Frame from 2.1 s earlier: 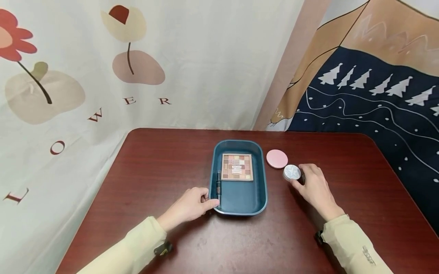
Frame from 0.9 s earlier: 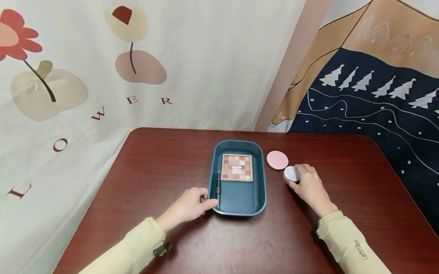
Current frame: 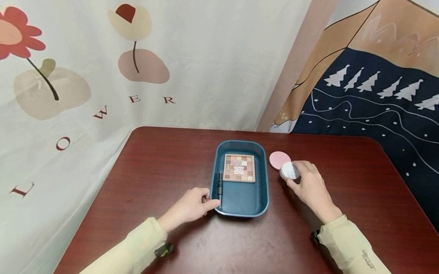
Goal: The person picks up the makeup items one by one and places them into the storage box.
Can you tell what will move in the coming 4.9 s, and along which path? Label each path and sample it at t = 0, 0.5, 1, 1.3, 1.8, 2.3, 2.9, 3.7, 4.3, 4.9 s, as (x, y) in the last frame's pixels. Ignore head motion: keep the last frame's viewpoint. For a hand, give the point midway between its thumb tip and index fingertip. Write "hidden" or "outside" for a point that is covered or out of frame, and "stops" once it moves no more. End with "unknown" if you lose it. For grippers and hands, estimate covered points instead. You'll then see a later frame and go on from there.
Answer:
small round silver-white jar: (289, 170) (278, 170) (270, 170) (268, 170) (266, 170) (263, 171) (259, 172) (252, 173) (247, 176) (239, 180)
right hand: (285, 172) (272, 170) (264, 171) (262, 171) (259, 171) (256, 173) (252, 173) (244, 175) (238, 178) (231, 183)

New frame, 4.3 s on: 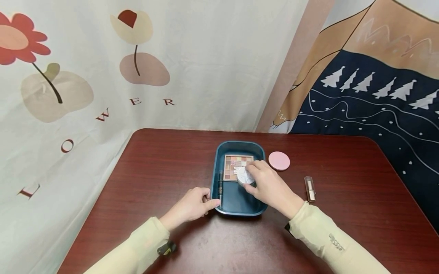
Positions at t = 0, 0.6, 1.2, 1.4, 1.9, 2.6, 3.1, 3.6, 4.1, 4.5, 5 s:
small round silver-white jar: (246, 176) (239, 179) (236, 184) (235, 186) (234, 190) (232, 190) stops
right hand: (238, 178) (231, 182) (229, 186) (227, 188) (226, 192) (224, 190) (223, 189) (226, 185) (233, 173) (239, 167) (251, 160)

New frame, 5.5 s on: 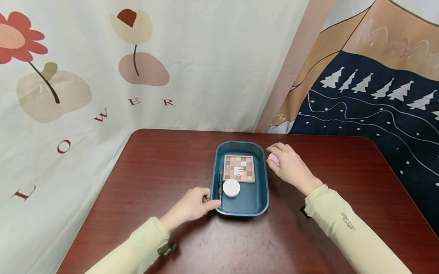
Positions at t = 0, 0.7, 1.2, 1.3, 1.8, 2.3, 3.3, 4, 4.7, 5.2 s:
right hand: (263, 155) (267, 155) (269, 156) (269, 156) (270, 157) (272, 159) (272, 161) (271, 161) (271, 158) (271, 157)

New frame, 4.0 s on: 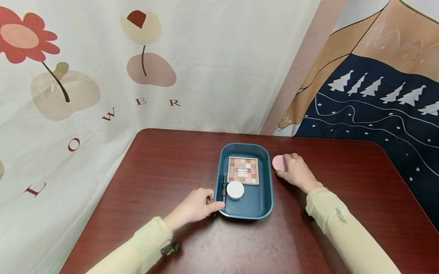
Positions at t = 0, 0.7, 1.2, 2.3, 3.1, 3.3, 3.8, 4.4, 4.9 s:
round pink compact: (282, 163) (282, 160) (282, 160) (269, 164) (260, 170) (259, 171) (256, 176) (255, 182) (255, 186)
right hand: (276, 164) (276, 160) (276, 160) (263, 164) (254, 171) (252, 174) (249, 178) (249, 184) (248, 188)

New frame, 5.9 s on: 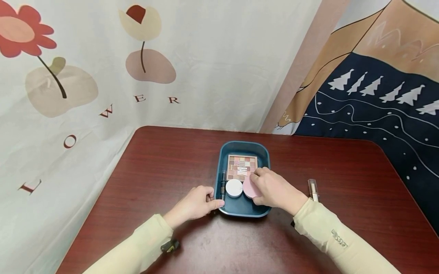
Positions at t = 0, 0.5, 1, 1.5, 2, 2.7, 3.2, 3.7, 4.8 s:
round pink compact: (253, 187) (253, 188) (253, 189) (252, 192) (252, 196) (250, 202) stops
right hand: (246, 189) (246, 189) (247, 188) (246, 192) (245, 198) (245, 202) (246, 203) (243, 191) (259, 184)

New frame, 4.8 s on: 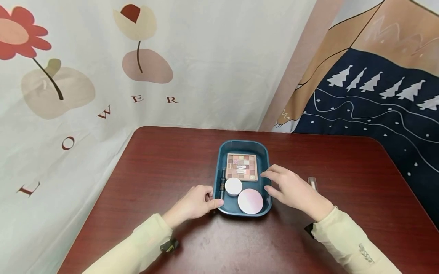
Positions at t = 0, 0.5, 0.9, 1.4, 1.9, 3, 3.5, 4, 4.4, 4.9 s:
right hand: (258, 182) (273, 176) (282, 174) (293, 173) (299, 172) (307, 176) (309, 184) stops

